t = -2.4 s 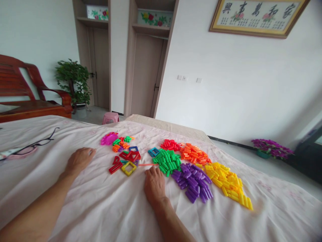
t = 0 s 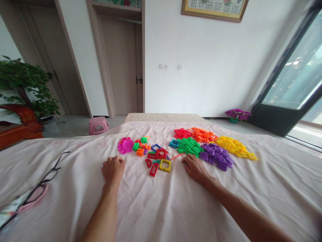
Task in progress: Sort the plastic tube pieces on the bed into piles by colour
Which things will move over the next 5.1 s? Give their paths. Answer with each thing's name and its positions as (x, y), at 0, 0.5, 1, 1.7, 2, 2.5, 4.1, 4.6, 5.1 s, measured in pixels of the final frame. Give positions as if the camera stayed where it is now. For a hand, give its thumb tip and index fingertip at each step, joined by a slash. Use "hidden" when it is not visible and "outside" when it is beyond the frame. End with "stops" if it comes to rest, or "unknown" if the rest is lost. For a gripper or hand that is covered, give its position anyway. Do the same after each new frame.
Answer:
orange tube piece: (148, 138) (148, 138) (148, 138) (148, 138) (148, 138) hidden (188, 129) (191, 129) hidden
green tube piece: (144, 140) (144, 140) (144, 140) (144, 140) (144, 140) (144, 140) (144, 140) (144, 140) (158, 141)
right hand: (187, 164)/(182, 164) (187, 163)/(183, 164) (187, 164)/(183, 164) (186, 162)/(181, 164) (161, 142)/(155, 137) (150, 140)/(148, 140) (187, 130)/(186, 128) (194, 130)/(191, 128) (160, 144)/(158, 141)

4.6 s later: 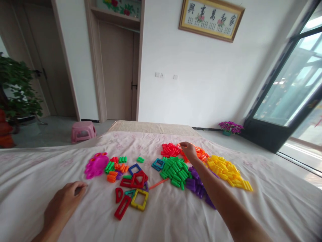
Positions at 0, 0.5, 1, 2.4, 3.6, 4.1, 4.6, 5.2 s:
green tube piece: (140, 160) (139, 159) (171, 157) hidden hidden hidden hidden hidden
green tube piece: (123, 160) (123, 160) (123, 160) (166, 155) hidden hidden hidden hidden
orange tube piece: (124, 169) (124, 169) (124, 169) (124, 169) (134, 159) (186, 147) hidden hidden
right hand: (182, 147)/(179, 145) (140, 163)/(139, 158) (172, 159)/(171, 154) (168, 159)/(167, 151) (133, 164)/(132, 155) (187, 151)/(188, 145) (171, 151)/(168, 146) (116, 169)/(115, 165)

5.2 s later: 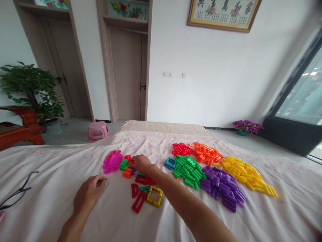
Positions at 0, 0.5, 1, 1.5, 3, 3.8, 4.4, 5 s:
orange tube piece: (132, 163) (183, 148) (207, 148) hidden hidden hidden hidden hidden
orange tube piece: (128, 173) (128, 173) (128, 173) (128, 173) (194, 146) hidden hidden hidden
purple tube piece: (134, 171) (134, 171) (134, 171) (134, 171) (134, 171) (140, 162) (214, 166) hidden
right hand: (131, 166)/(130, 162) (181, 152)/(180, 146) (210, 151)/(207, 145) (136, 170)/(136, 163) (193, 149)/(189, 145) (139, 167)/(140, 162) (213, 169)/(211, 163) (202, 172)/(199, 166)

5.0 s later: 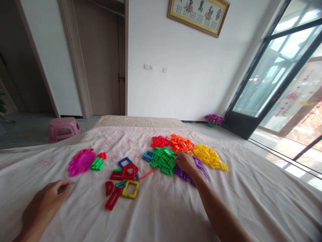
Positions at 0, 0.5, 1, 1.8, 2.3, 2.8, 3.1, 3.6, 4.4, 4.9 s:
green tube piece: (117, 171) (117, 171) (117, 171) (115, 172) (144, 156) hidden hidden hidden hidden hidden
green tube piece: (99, 161) (99, 161) (99, 161) (99, 161) (99, 161) (99, 161) (99, 161) (97, 160) (157, 151) hidden
right hand: (176, 160)/(174, 155) (182, 167)/(177, 163) (174, 155)/(172, 149) (118, 172)/(118, 171) (145, 158)/(144, 156) (160, 150)/(156, 149) (117, 166)/(112, 161) (96, 165)/(97, 160) (158, 154)/(159, 146) (137, 161)/(134, 156)

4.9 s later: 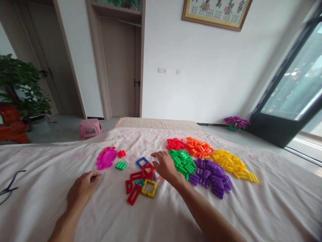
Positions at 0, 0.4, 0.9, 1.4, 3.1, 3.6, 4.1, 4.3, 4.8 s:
green tube piece: (121, 165) (119, 165) (160, 157) hidden hidden hidden hidden hidden hidden
right hand: (155, 162)/(151, 156) (118, 171)/(122, 164) (161, 161)/(159, 154) (157, 161)/(154, 156) (182, 191)/(174, 190) (182, 191)/(176, 189) (192, 185)/(186, 182) (192, 184)/(185, 180) (175, 175)/(169, 170)

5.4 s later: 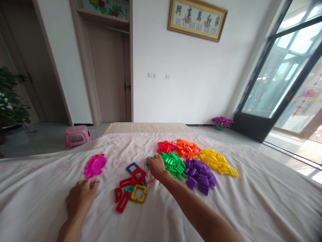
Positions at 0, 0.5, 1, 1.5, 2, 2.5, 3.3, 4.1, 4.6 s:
dark blue square tile: (133, 168) (133, 168) (129, 168) (137, 155) (146, 150) (152, 151) (149, 155) (150, 155) hidden
orange and red square tile: hidden hidden hidden (128, 174) (128, 174) (128, 174) (128, 174) (126, 175) (135, 162)
right hand: (151, 165)/(147, 162) (150, 161)/(146, 159) (130, 173)/(131, 164) (139, 152)/(137, 155) (145, 154)/(147, 148) (152, 149)/(152, 150) (149, 153)/(151, 149) (128, 180)/(126, 173) (139, 158)/(139, 154)

